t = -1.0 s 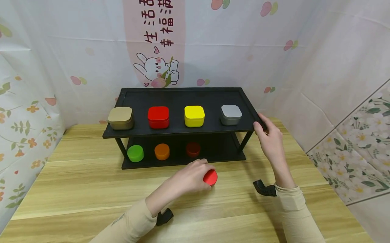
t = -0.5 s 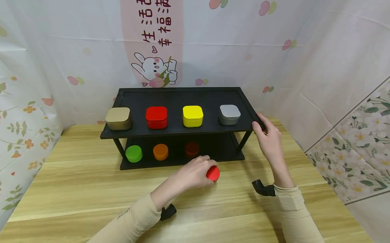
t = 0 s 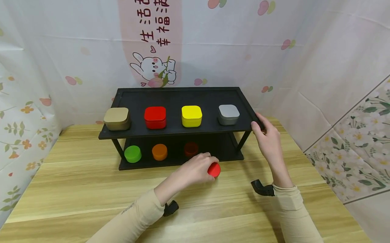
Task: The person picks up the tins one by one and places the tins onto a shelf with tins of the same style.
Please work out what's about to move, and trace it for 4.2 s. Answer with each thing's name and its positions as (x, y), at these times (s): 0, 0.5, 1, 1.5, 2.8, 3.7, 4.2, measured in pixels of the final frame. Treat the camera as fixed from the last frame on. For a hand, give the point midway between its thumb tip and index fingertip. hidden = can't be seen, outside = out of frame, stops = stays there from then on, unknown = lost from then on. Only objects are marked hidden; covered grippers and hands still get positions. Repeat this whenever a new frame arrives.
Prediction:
small round red tin: (214, 170) (216, 165) (219, 160) (220, 158) (224, 150) (224, 147) (224, 146)
left hand: (218, 172) (220, 167) (223, 161) (224, 158) (227, 149) stops

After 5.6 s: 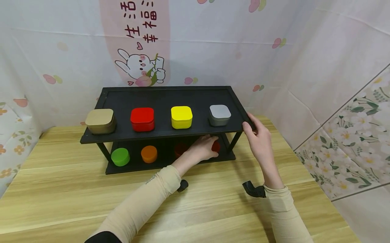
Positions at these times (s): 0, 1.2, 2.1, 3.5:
left hand: (220, 146) (217, 153) (204, 162) (180, 177)

